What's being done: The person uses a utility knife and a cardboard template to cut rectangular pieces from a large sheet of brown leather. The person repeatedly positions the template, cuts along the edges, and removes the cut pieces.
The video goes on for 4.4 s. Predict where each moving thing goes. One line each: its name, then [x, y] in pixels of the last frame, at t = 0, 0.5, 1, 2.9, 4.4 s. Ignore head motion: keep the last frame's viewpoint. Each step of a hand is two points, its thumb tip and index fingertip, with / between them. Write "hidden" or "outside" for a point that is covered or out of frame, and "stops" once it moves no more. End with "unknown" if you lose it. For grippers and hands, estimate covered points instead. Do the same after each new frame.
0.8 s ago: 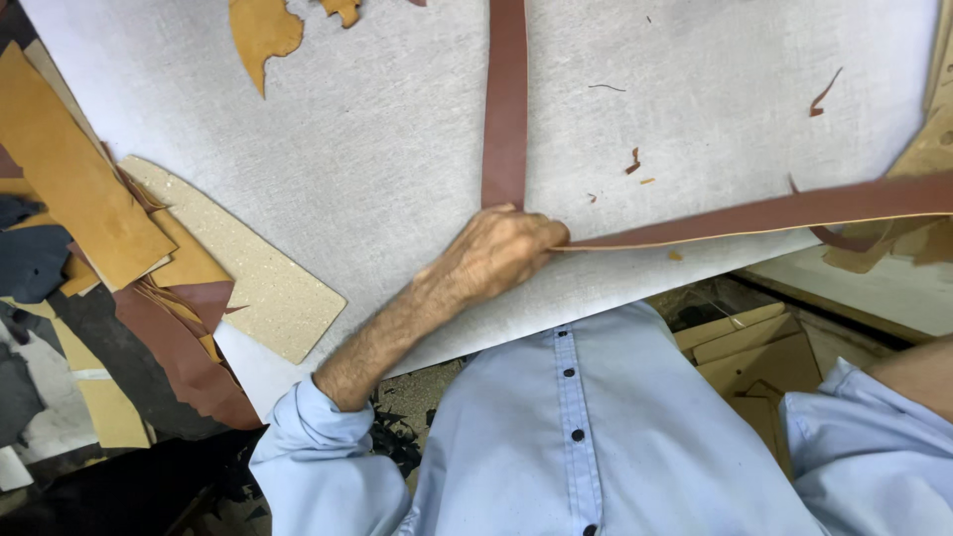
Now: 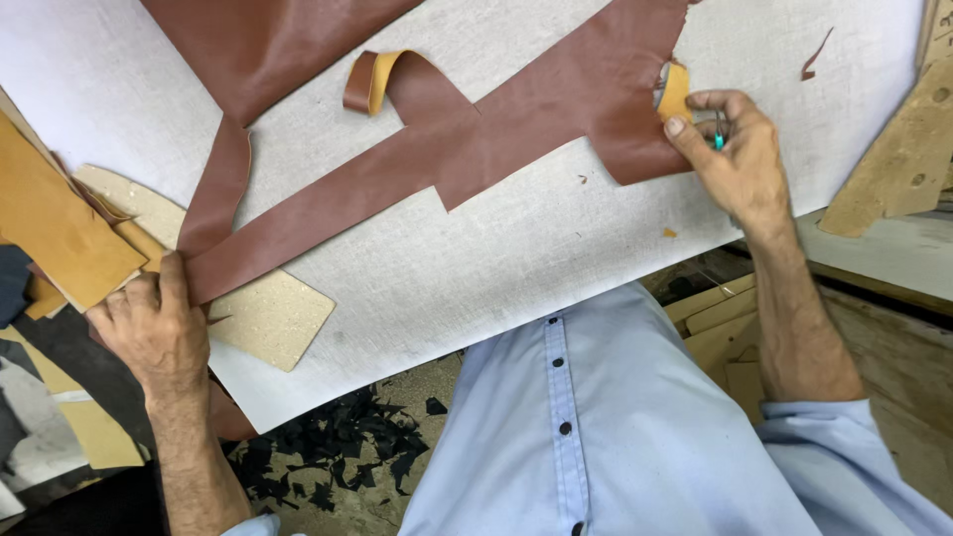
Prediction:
brown leather sheet: [476, 141] [466, 157] [509, 156] [525, 143] [532, 142]
utility knife with teal handle: [719, 137] [714, 187] [732, 173] [800, 18] [732, 248]
left hand: [166, 281]/[166, 265] [460, 218]/[444, 173] [541, 210]/[486, 128] [580, 224]/[526, 127] [624, 340]/[622, 266]
right hand: [676, 127]/[693, 105] [664, 193]/[676, 189] [686, 168]/[704, 145] [752, 19]/outside [710, 220]/[725, 216]

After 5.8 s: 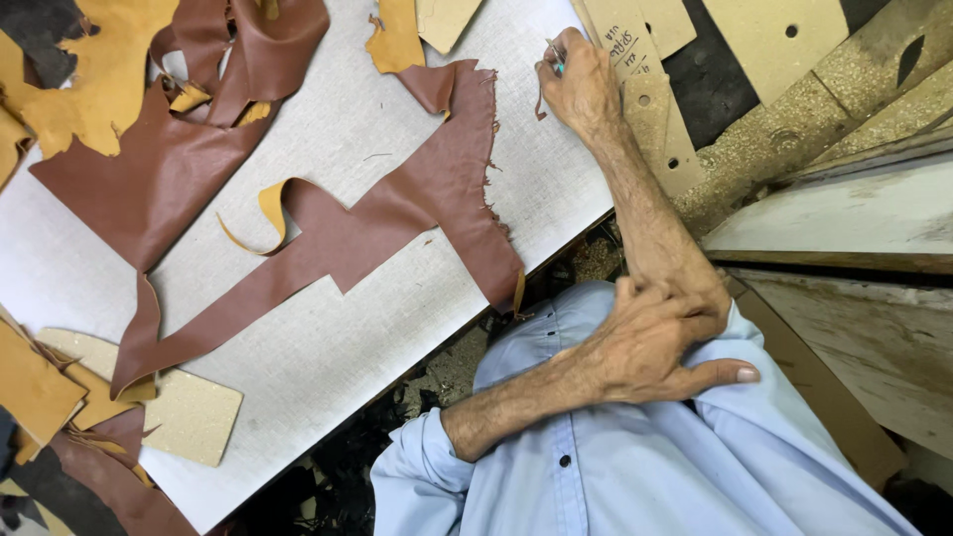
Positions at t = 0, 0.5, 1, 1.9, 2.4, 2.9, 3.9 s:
utility knife with teal handle: [557, 63] [579, 64] [683, 142] [801, 49] [760, 77] [710, 111] [557, 106]
long cardboard template with handwriting: [614, 33] [614, 33] [612, 20] outside [657, 25] [577, 84] [465, 195]
short rounded cardboard strip: [645, 112] [639, 138] [635, 158] [708, 95] [708, 95] hidden hidden
left hand: [746, 388]/[718, 329] [668, 321]/[644, 267] [460, 46]/outside [416, 35]/[386, 5] [588, 241]/[508, 202] [458, 243]/[384, 202] [383, 291]/[357, 277]
right hand: [532, 47]/[545, 40] [555, 47]/[573, 19] [635, 154]/[680, 115] [780, 40]/[780, 32] unknown

